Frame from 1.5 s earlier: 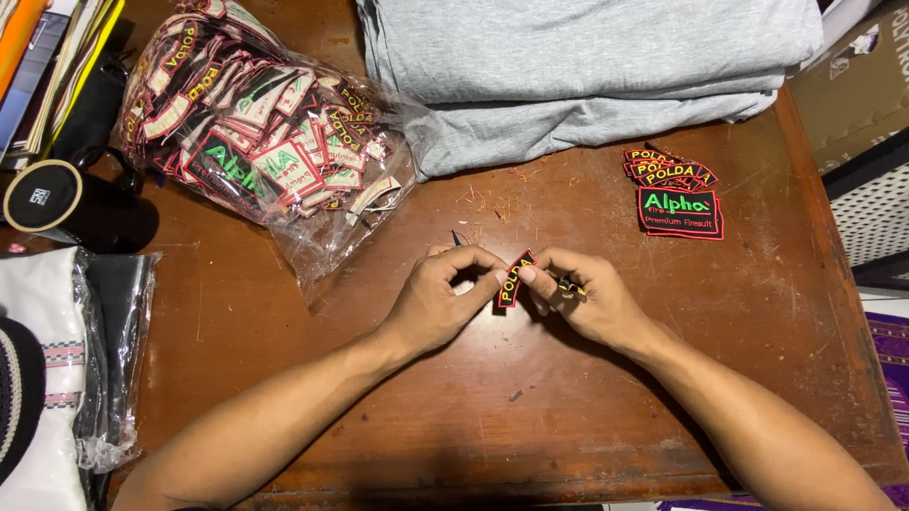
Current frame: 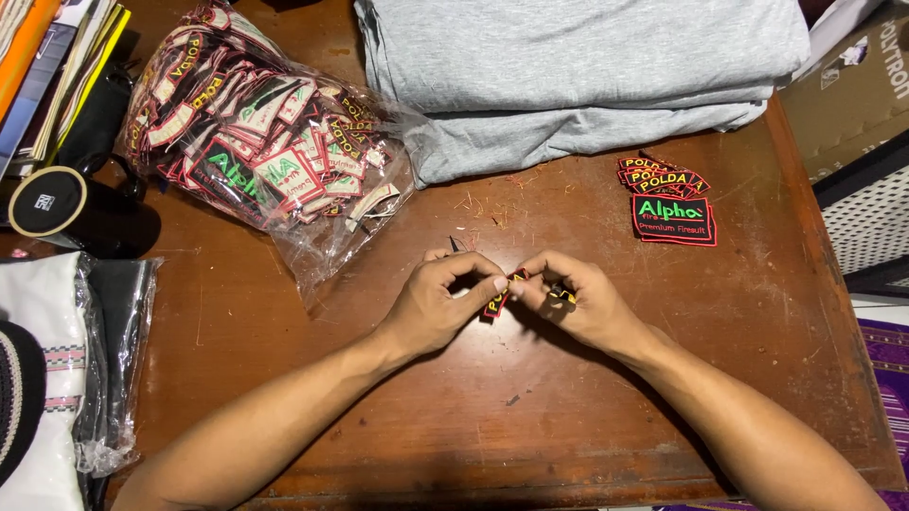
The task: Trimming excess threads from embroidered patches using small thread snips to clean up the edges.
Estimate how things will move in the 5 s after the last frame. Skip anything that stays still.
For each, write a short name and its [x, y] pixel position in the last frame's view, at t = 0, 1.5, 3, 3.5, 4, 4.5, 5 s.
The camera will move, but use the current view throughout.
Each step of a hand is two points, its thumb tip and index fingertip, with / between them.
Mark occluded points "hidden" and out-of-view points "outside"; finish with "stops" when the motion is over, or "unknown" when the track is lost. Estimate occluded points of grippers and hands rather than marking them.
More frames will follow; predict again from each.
curved black POLDA patch with red border: [500, 295] [495, 266] stops
yellow-handled thread snips: [561, 292] [545, 253] stops
left hand: [504, 280]/[505, 284] [486, 261]/[487, 259] stops
right hand: [505, 296]/[504, 288] [535, 263]/[524, 238] [529, 271]/[518, 250] [530, 270]/[519, 250] [541, 264]/[529, 242] [534, 267]/[524, 244] [531, 268]/[521, 245]

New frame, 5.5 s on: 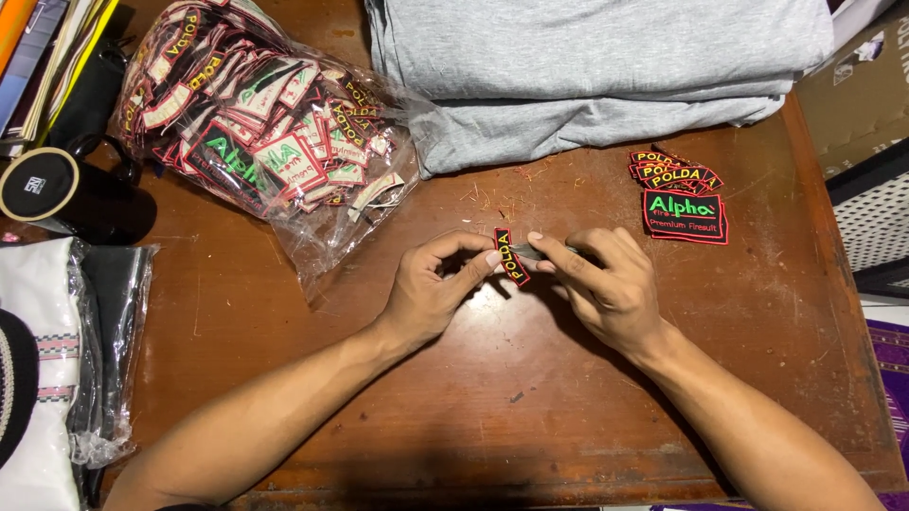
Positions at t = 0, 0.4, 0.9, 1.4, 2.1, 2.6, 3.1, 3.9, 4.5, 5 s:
curved black POLDA patch with red border: [508, 258] [507, 257] [508, 260] [508, 259] [507, 257] [508, 258] [507, 260] [480, 300] stops
yellow-handled thread snips: [557, 251] [557, 254] [558, 250] [559, 249] [559, 250] [559, 250] [558, 250] [546, 267] [545, 274] [542, 282]
left hand: [498, 254]/[501, 251] [498, 254]/[501, 249] [499, 254]/[502, 252] [498, 255]/[502, 252] [497, 254]/[500, 251] [498, 255]/[502, 251] [497, 254]/[500, 253] [491, 283]/[489, 296] [499, 288]/[486, 303] [498, 288]/[488, 306]
right hand: [543, 267]/[533, 243] [542, 268]/[532, 244] [544, 264]/[534, 240] [546, 262]/[537, 237] [546, 264]/[537, 237] [545, 262]/[537, 237] [545, 265]/[536, 240] [539, 282]/[528, 265] [541, 285]/[528, 271] [533, 292]/[519, 279]

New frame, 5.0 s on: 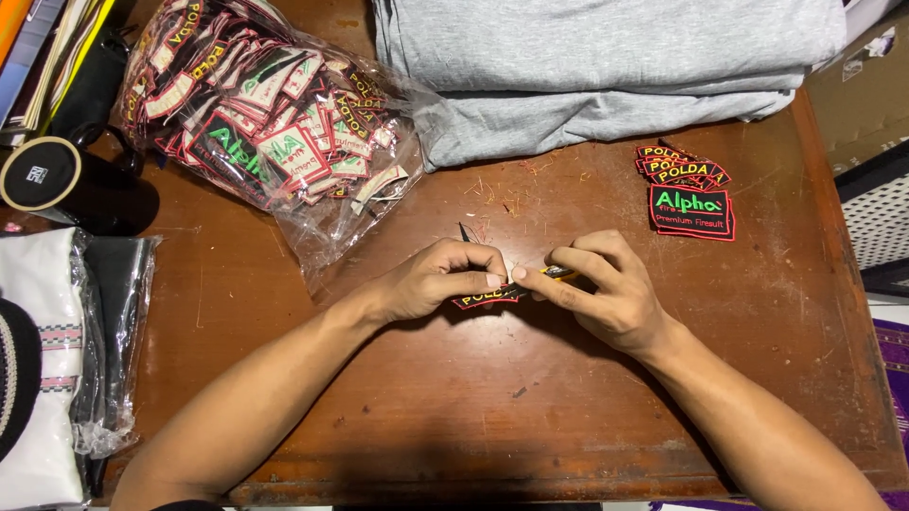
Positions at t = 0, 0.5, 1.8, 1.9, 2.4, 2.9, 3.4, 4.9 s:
curved black POLDA patch with red border: [486, 297] [483, 297] [483, 296] [484, 296] [485, 296] [486, 295] [487, 297] [508, 255]
yellow-handled thread snips: [547, 277] [546, 276] [544, 273] [544, 273] [544, 273] [545, 273] [551, 266] [568, 272]
left hand: [502, 283]/[492, 301] [502, 285]/[494, 303] [504, 282]/[495, 305] [505, 283]/[496, 304] [503, 282]/[496, 302] [503, 281]/[497, 302] [503, 282]/[497, 303] [513, 260]/[518, 251]
right hand: [538, 287]/[524, 274] [538, 287]/[522, 273] [536, 288]/[519, 276] [535, 288]/[521, 275] [535, 286]/[522, 276] [537, 284]/[522, 276] [540, 279]/[528, 269] [539, 256]/[540, 261]

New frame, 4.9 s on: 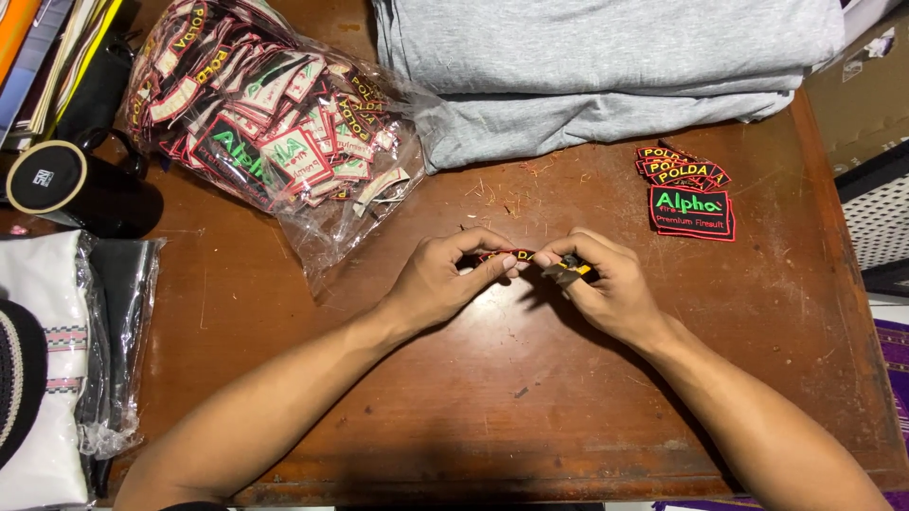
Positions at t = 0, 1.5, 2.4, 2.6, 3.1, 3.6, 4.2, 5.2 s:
curved black POLDA patch with red border: [508, 255] [557, 208] [660, 179] stops
yellow-handled thread snips: [568, 273] [613, 230] [557, 252] [568, 244] [570, 240] [573, 241] [605, 240] [581, 256]
curved black POLDA patch with red border: [381, 185] [381, 185] [381, 185] hidden hidden hidden [526, 254] [520, 260]
left hand: [513, 261]/[518, 251] [461, 234]/[478, 206] [444, 223]/[468, 210] [405, 222]/[418, 175] [371, 218]/[408, 160] [464, 239]/[481, 229] [502, 274]/[505, 253] [503, 273]/[514, 235]
right hand: [539, 256]/[540, 261] [590, 219]/[588, 217] [559, 253]/[545, 223] [564, 244]/[554, 226] [566, 241]/[558, 225] [569, 241]/[559, 227] [574, 229]/[567, 219] [542, 281]/[544, 272]

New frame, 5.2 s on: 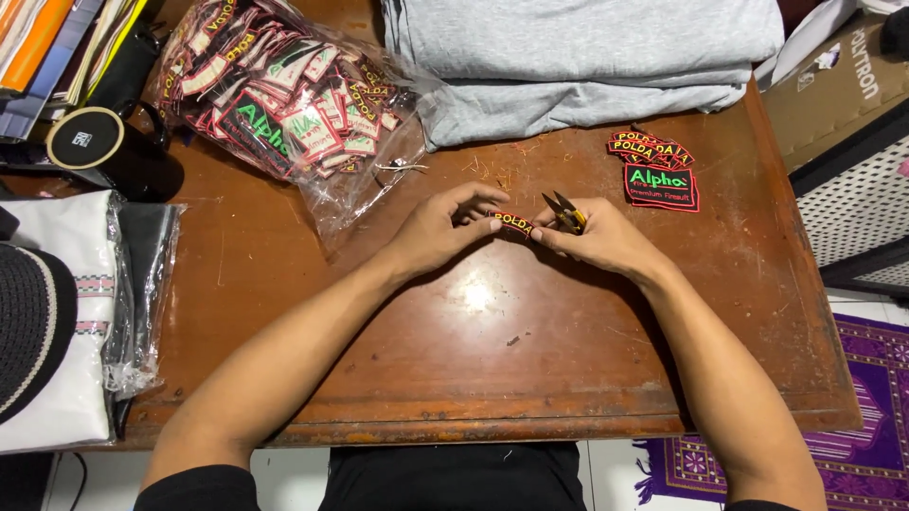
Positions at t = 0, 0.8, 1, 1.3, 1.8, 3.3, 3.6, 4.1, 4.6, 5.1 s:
yellow-handled thread snips: [567, 213] [575, 198] [582, 194] [573, 204] [570, 205] [558, 222] [561, 207] [554, 200] [550, 209] [547, 214]
left hand: [499, 224]/[508, 191] [486, 202]/[497, 189] [483, 198]/[493, 188] [487, 207]/[497, 197] [476, 197]/[478, 165] [511, 227]/[513, 222] [504, 215]/[503, 218] [501, 209]/[504, 217] [505, 214]/[505, 223] [504, 219]/[502, 231]
right hand: [532, 236]/[534, 229] [540, 207]/[546, 224] [549, 200]/[551, 216] [537, 223]/[536, 200] [538, 212]/[539, 216] [524, 225]/[527, 234] [536, 219]/[536, 179] [542, 217]/[531, 193] [542, 218]/[529, 209] [538, 225]/[528, 217]

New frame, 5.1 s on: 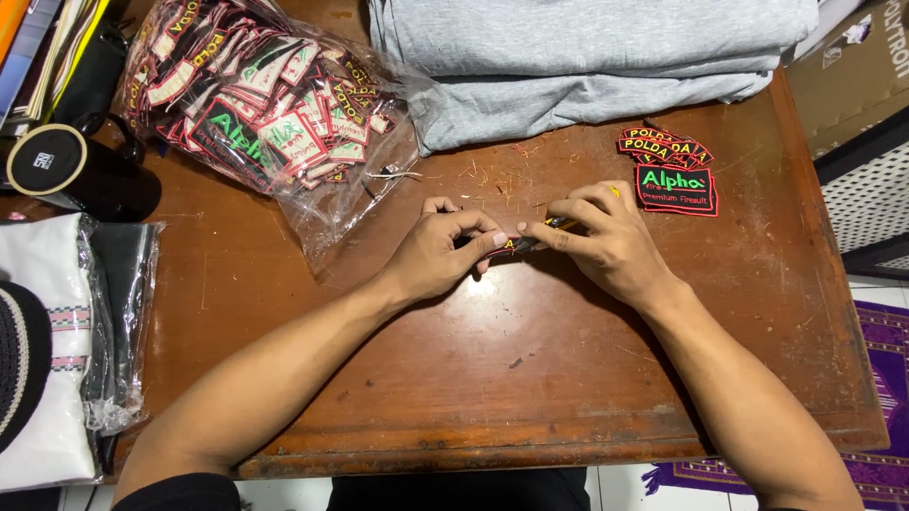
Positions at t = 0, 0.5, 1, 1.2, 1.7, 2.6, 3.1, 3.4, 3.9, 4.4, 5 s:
yellow-handled thread snips: [551, 229] [549, 230] [550, 232] [549, 231] [562, 219] [566, 212] [554, 255] [549, 270] [570, 232] [565, 232] [552, 219]
left hand: [504, 236]/[503, 248] [504, 236]/[503, 250] [505, 238]/[502, 251] [505, 236]/[502, 249] [503, 226]/[507, 232] [498, 224]/[500, 223] [503, 236]/[508, 236] [501, 228]/[503, 228] [502, 236]/[506, 232] [506, 238]/[505, 236] [496, 221]/[499, 221]
right hand: [542, 240]/[530, 232] [540, 244]/[530, 235] [551, 235]/[532, 238] [554, 234]/[532, 237] [550, 223]/[542, 216] [558, 221]/[550, 189] [544, 243]/[534, 230] [539, 256]/[530, 241] [538, 233]/[532, 205] [533, 228]/[532, 218] [540, 229]/[538, 201]

